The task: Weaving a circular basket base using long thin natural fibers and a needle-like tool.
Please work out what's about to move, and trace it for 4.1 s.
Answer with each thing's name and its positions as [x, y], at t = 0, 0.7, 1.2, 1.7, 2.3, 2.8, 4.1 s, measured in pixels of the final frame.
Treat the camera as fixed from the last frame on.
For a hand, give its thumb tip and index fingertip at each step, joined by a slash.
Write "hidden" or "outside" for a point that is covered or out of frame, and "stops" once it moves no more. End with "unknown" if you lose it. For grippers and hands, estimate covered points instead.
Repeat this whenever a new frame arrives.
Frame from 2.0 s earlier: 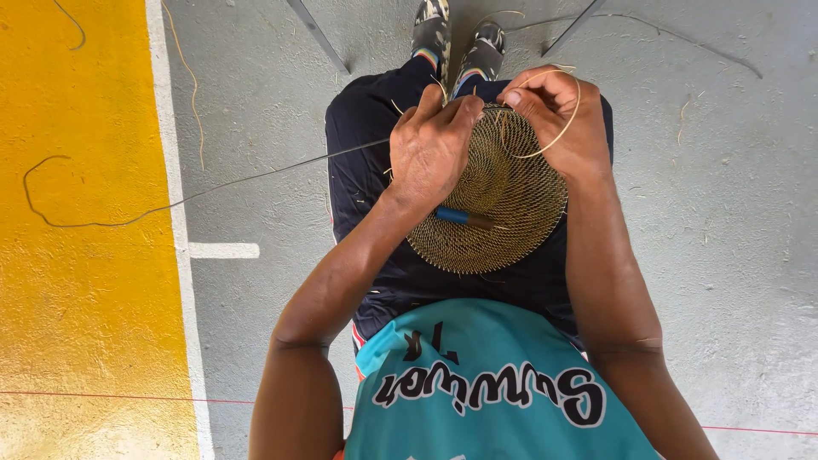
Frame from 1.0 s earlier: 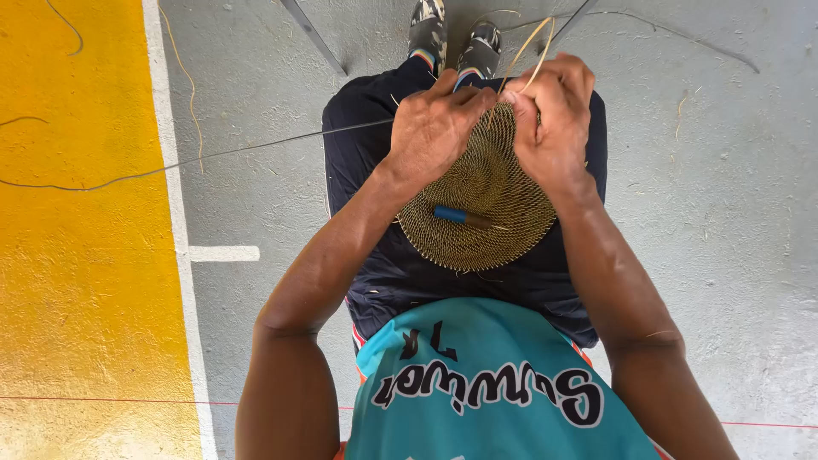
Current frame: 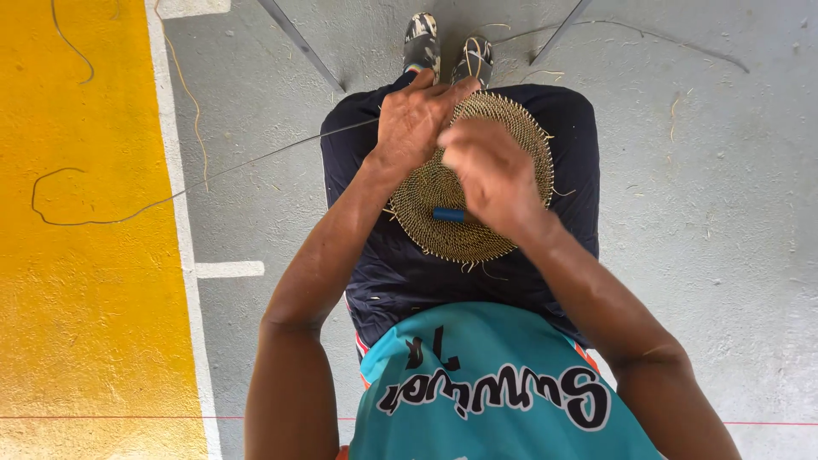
pale weaving fiber: [474, 57] [464, 127] [517, 114] [501, 104] [493, 13] [454, 39] [493, 94]
long dark fiber: [204, 181] [191, 195] [200, 171] [197, 189] [194, 173] [197, 182] [205, 204]
left hand: [448, 99]/[472, 76] [454, 107]/[469, 83] [453, 100]/[459, 76] [452, 101]/[461, 82] [455, 101]/[467, 78] [454, 98]/[465, 74] [435, 101]/[448, 75]
right hand: [460, 158]/[452, 155] [489, 73]/[488, 61] [477, 80]/[481, 74] [486, 95]/[485, 87] [475, 72]/[474, 70] [469, 102]/[468, 95] [468, 64]/[472, 52]

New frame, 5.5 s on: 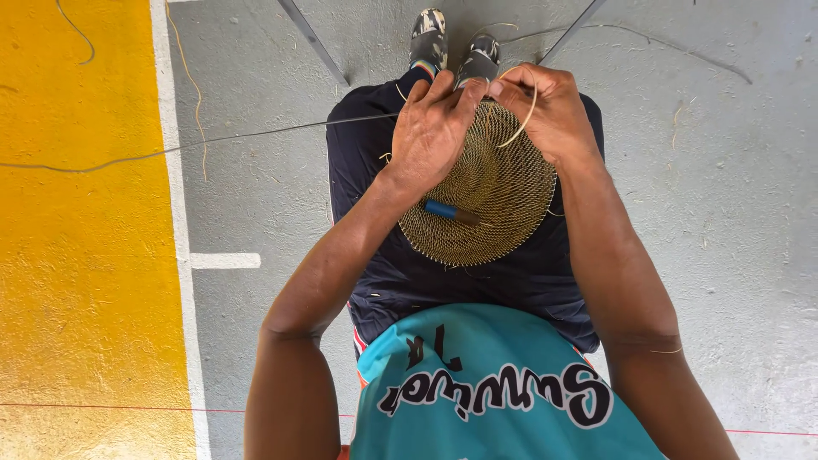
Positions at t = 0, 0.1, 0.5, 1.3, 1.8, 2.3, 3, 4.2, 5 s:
pale weaving fiber: [529, 115] [524, 101] [532, 81] [501, 47] [487, 68] [480, 172] [519, 97] [521, 107] [496, 76]
long dark fiber: [192, 146] [190, 147] [214, 161] [201, 157] [200, 176] [210, 183] [210, 192] stops
left hand: [464, 107]/[478, 77] [463, 107]/[477, 80] [467, 101]/[482, 79] [476, 105]/[494, 84] [468, 100]/[486, 78] [469, 100]/[485, 84] [462, 100]/[469, 80] [466, 104]/[473, 79] [455, 102]/[460, 89]
right hand: [491, 87]/[491, 90] [491, 86]/[491, 90] [499, 116]/[503, 105] [502, 112]/[505, 105] [475, 156]/[492, 136] [462, 233]/[453, 225] [491, 73]/[493, 64] [481, 85]/[481, 82] [477, 134]/[476, 122]

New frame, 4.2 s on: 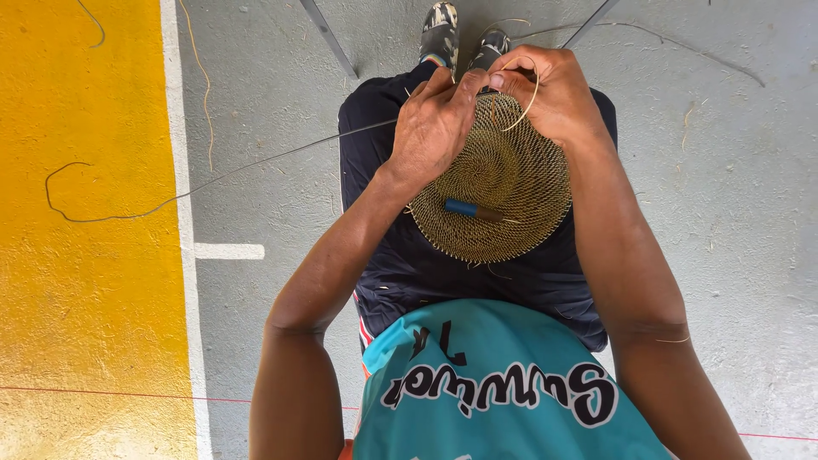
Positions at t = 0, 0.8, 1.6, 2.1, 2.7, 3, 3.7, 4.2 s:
pale weaving fiber: [532, 98] [508, 65] [498, 108] [496, 144] [532, 90] [534, 96] [530, 91] [512, 90]
long dark fiber: [217, 179] [218, 178] [215, 183] [212, 196] [197, 141] [195, 120] [206, 147] [201, 120]
left hand: [476, 95]/[484, 69] [465, 93]/[471, 79] [479, 95]/[470, 92] [472, 93]/[468, 84] [468, 84]/[478, 60] [469, 84]/[478, 65] stops
right hand: [492, 75]/[492, 73] [487, 126]/[486, 113] [485, 169]/[481, 167] [524, 165]/[523, 168] [501, 64]/[504, 55] [503, 66]/[505, 58] [492, 74]/[493, 78] [491, 77]/[494, 81]

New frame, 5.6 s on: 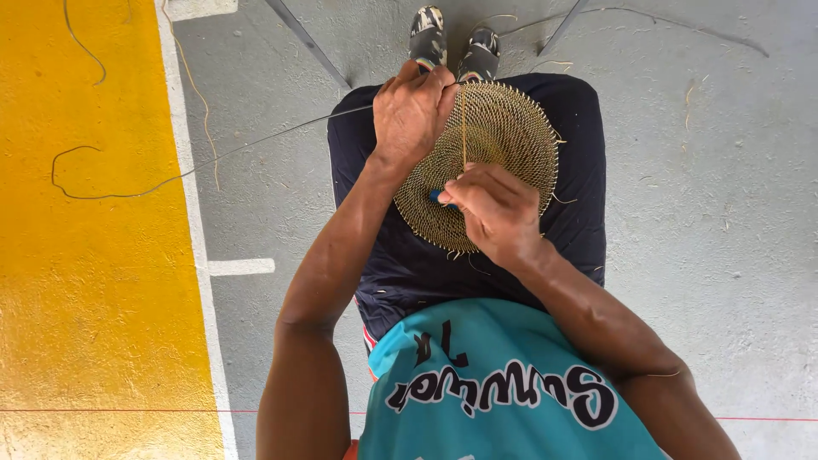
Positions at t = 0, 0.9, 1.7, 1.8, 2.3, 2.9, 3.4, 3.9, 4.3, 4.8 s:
pale weaving fiber: [463, 134] [495, 70] [492, 75] [497, 76] [499, 83] [496, 86] [503, 84] [501, 75] [502, 39] [460, 125]
long dark fiber: [211, 161] [194, 161] [188, 119] [187, 129] [185, 182] [201, 188] [214, 245] [194, 183] [204, 185] [199, 198]
left hand: [456, 85]/[444, 87] [441, 88]/[445, 67] [446, 81]/[446, 54] [445, 98]/[427, 65] [449, 97]/[413, 88] [453, 94]/[422, 75] [442, 100]/[434, 93] [442, 89]/[439, 82] [451, 89]/[441, 79] [455, 84]/[442, 77]
right hand: [454, 186]/[455, 182] [469, 45]/[475, 39] [473, 83]/[479, 74] [480, 84]/[487, 76] [490, 96]/[490, 83] [490, 94]/[490, 85] [485, 95]/[491, 85] [484, 110]/[492, 99] [471, 89]/[473, 85] [451, 179]/[440, 178]

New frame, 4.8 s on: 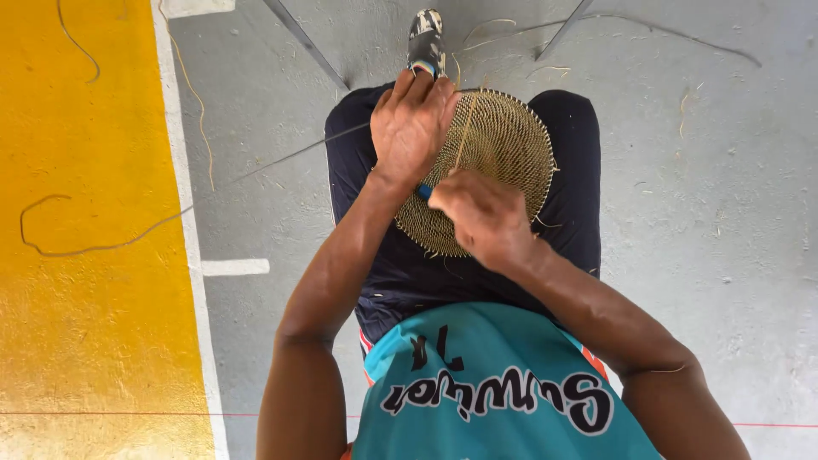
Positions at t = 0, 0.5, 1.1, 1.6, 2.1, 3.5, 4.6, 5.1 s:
pale weaving fiber: [464, 134] [493, 90] [502, 84] [507, 82] [493, 83] [482, 82] [484, 87] [477, 75]
long dark fiber: [198, 203] [197, 195] [205, 177] [205, 181] [200, 185] [204, 202] [209, 191] [203, 193]
right hand: [453, 187]/[443, 186] [517, 59]/[510, 44] [486, 63]/[491, 59] [493, 63]/[495, 59] [478, 80]/[479, 81] [479, 58]/[479, 50] [489, 93]/[493, 84] [472, 93]/[475, 90]

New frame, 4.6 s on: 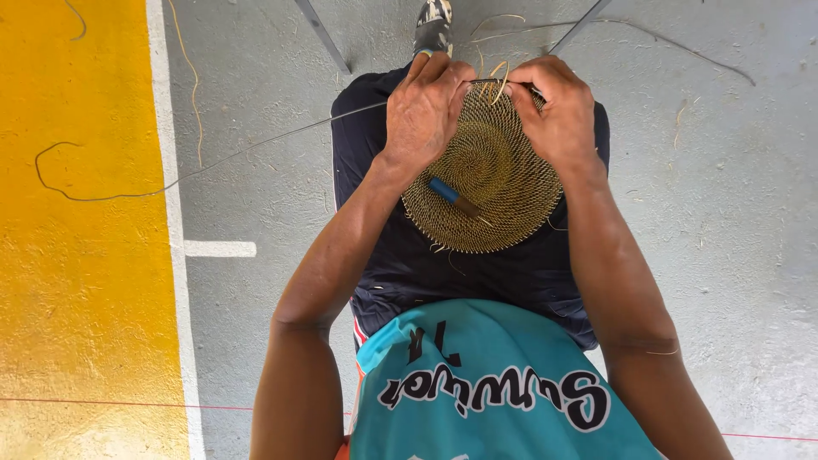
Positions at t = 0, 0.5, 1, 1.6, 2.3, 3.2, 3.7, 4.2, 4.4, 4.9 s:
pale weaving fiber: [502, 80] [497, 66] [485, 39] [479, 100] [522, 91] [522, 76] [509, 65] [507, 64] [508, 76] [495, 127]
long dark fiber: [211, 165] [203, 167] [203, 172] [214, 176] [214, 129] [204, 116] [193, 112] [210, 116] [216, 122] [202, 140]
left hand: [469, 84]/[468, 77] [467, 80]/[471, 65] [463, 88]/[488, 65] [465, 90]/[485, 59] [462, 86]/[485, 68] [482, 82]/[485, 66] [480, 77]/[476, 66] [490, 92]/[484, 81] [491, 102]/[484, 93] [488, 99]/[481, 92]
right hand: [506, 87]/[511, 78] [490, 85]/[495, 82] [497, 53]/[504, 49] [483, 119]/[476, 114] [539, 54]/[545, 43] [503, 67]/[502, 70] [502, 97]/[499, 80] [494, 117]/[497, 114] [498, 127]/[502, 127] [489, 180]/[481, 183]

